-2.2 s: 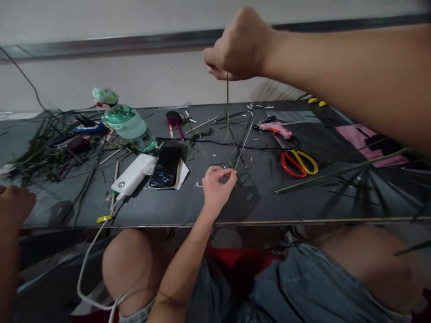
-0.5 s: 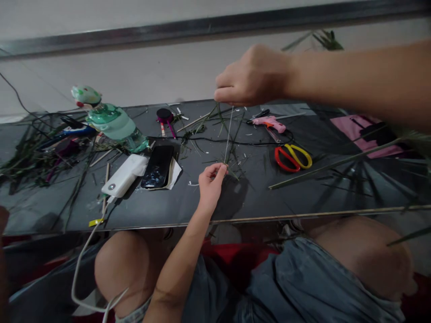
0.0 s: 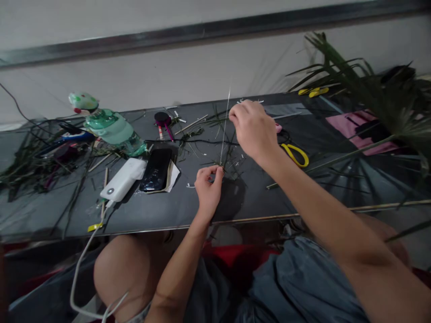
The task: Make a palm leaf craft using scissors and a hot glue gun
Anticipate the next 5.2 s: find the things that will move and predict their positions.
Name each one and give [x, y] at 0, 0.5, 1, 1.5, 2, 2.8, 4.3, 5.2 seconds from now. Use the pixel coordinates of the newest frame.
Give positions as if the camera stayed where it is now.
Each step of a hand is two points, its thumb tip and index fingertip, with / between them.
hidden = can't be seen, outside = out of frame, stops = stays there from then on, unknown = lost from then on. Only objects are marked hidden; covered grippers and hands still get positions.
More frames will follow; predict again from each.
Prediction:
thin metal wire: [225, 128] [231, 126] [219, 135] [219, 134] [218, 134] [219, 136] [236, 139] [246, 148]
narrow green palm leaf strip: [230, 144] [233, 143] [232, 138] [232, 143] [231, 147] [215, 157] [241, 146] [251, 143]
left hand: [219, 168]/[222, 170] [223, 168]/[225, 171] [217, 167]/[220, 171] [219, 165]/[219, 171] [220, 165]/[220, 170] [215, 171]/[217, 172] [223, 176]/[226, 177] [228, 178]/[232, 176]
right hand: [234, 116]/[230, 120] [241, 130]/[243, 134] [244, 128]/[243, 121] [250, 133]/[255, 137] unknown

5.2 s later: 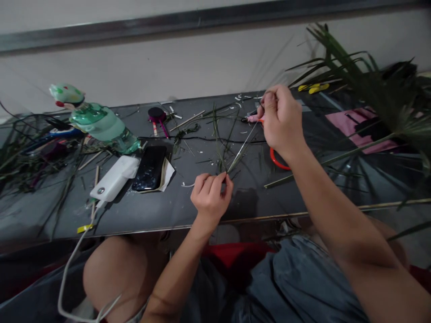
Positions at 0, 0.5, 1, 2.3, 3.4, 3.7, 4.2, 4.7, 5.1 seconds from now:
thin metal wire: [243, 146] [245, 150] [225, 141] [202, 136] [209, 135] [210, 146] [219, 150] [212, 154] [208, 167]
narrow green palm leaf strip: [248, 141] [257, 135] [230, 139] [211, 135] [218, 141] [219, 138] [226, 142] [224, 147] [223, 149]
left hand: [224, 178]/[228, 176] [226, 179]/[229, 175] [212, 177]/[203, 166] [213, 122]/[214, 134] [210, 127]/[218, 136] [210, 137]/[216, 133] [217, 152]/[225, 140] [210, 159]/[217, 154] [208, 167]/[215, 164]
right hand: [264, 89]/[254, 102] [284, 84]/[270, 87] [242, 108]/[233, 108] [213, 125]/[208, 123] [219, 125]/[221, 140] [222, 122]/[221, 136] [229, 123]/[227, 138] [232, 128]/[229, 142] [227, 134]/[227, 138]

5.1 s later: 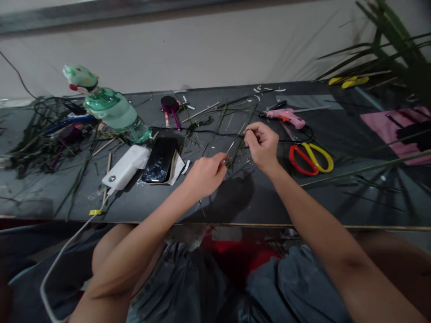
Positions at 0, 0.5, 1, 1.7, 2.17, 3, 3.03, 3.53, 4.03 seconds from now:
thin metal wire: [220, 165] [218, 168] [219, 168] [226, 170] [230, 170] [223, 157] [223, 152] [208, 151] [228, 146]
narrow green palm leaf strip: [239, 147] [238, 151] [240, 150] [241, 149] [250, 146] [238, 144] [237, 144] [229, 164] [242, 173]
left hand: [221, 166]/[228, 162] [217, 170]/[226, 166] [219, 169]/[227, 165] [224, 172]/[231, 167] [227, 173]/[235, 169] [224, 158]/[232, 158] [222, 156]/[230, 156] [208, 143]/[217, 144] [230, 145]/[235, 147]
right hand: [246, 131]/[244, 135] [243, 135]/[246, 139] [248, 128]/[248, 136] [257, 129]/[254, 136] [265, 129]/[259, 135] [247, 125]/[241, 137] [247, 124]/[240, 136] [238, 177]/[237, 184] [262, 208]/[263, 220]

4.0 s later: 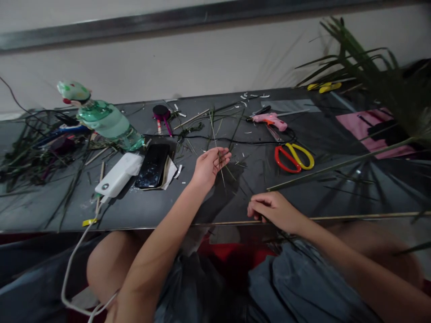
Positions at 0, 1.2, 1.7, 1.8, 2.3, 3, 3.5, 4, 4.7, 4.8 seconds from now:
thin metal wire: [217, 150] [224, 136] [223, 125] [226, 127] [216, 122] [213, 137] [224, 136] [233, 123] [212, 155] [215, 154]
narrow green palm leaf strip: [230, 174] [230, 194] [233, 204] [232, 203] [247, 195] [238, 174] [244, 178] [242, 176] [244, 181] [245, 179]
left hand: [218, 148]/[222, 150] [224, 127]/[230, 128] [227, 122]/[231, 120] [225, 129]/[227, 124] [246, 179]/[249, 172] [236, 167]/[234, 166] [242, 180]/[238, 168] [241, 176]/[237, 166] [239, 174]/[233, 172] [238, 173]/[233, 172]

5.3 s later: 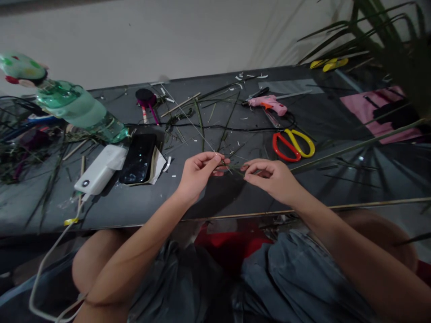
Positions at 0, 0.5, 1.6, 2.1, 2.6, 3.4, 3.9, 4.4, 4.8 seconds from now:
thin metal wire: [197, 130] [193, 132] [212, 138] [192, 143] [188, 140] [208, 159] [208, 157] [206, 153] [201, 142]
narrow green palm leaf strip: [236, 172] [237, 169] [220, 193] [188, 206] [184, 203] [187, 203] [188, 205] [189, 202] [195, 195]
scissors with red and yellow handles: [288, 138] [288, 138] [286, 135] [319, 133] [369, 129] [271, 164] [275, 161] [278, 162] [280, 163]
left hand: [225, 155]/[224, 158] [223, 155]/[220, 159] [222, 159]/[220, 165] [185, 170]/[190, 168] [180, 158]/[185, 157] [199, 172]/[207, 173] [197, 172]/[205, 172] [197, 168]/[204, 168] [195, 165]/[201, 166]
right hand: [246, 177]/[244, 180] [247, 175]/[248, 178] [282, 139]/[282, 139] unknown

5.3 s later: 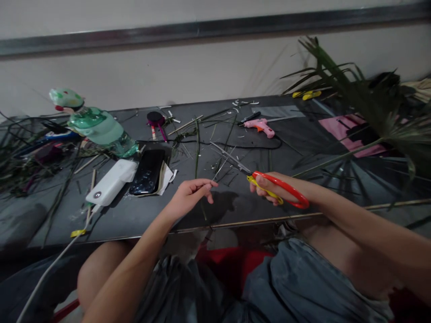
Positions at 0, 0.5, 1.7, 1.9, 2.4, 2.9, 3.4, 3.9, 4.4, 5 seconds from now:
thin metal wire: [218, 172] [218, 172] [215, 168] [201, 162] [216, 160] [219, 165] [220, 171] [221, 177] stops
narrow green palm leaf strip: [204, 211] [201, 212] [197, 210] [208, 201] [231, 184] [236, 186] [221, 196] [221, 196] [221, 196] [215, 181]
scissors with red and yellow handles: [261, 180] [263, 174] [268, 158] [269, 170] [269, 160] [273, 155] [195, 160] [95, 186] [104, 187] [91, 195]
left hand: [213, 183]/[217, 186] [211, 182]/[216, 187] [209, 180]/[213, 184] [206, 176]/[208, 177] [224, 163]/[221, 163] [220, 162]/[214, 154] [205, 190]/[193, 152] [114, 202]/[97, 173] [134, 195]/[109, 192] [216, 197]/[214, 196]
right hand: [250, 175]/[254, 192] [251, 169]/[255, 187] [252, 166]/[272, 174] [257, 162]/[262, 182] [263, 163]/[258, 171] [253, 162]/[261, 162] [199, 180]/[204, 183] [247, 177]/[243, 178] [283, 208]/[275, 203] [231, 198]/[230, 198]

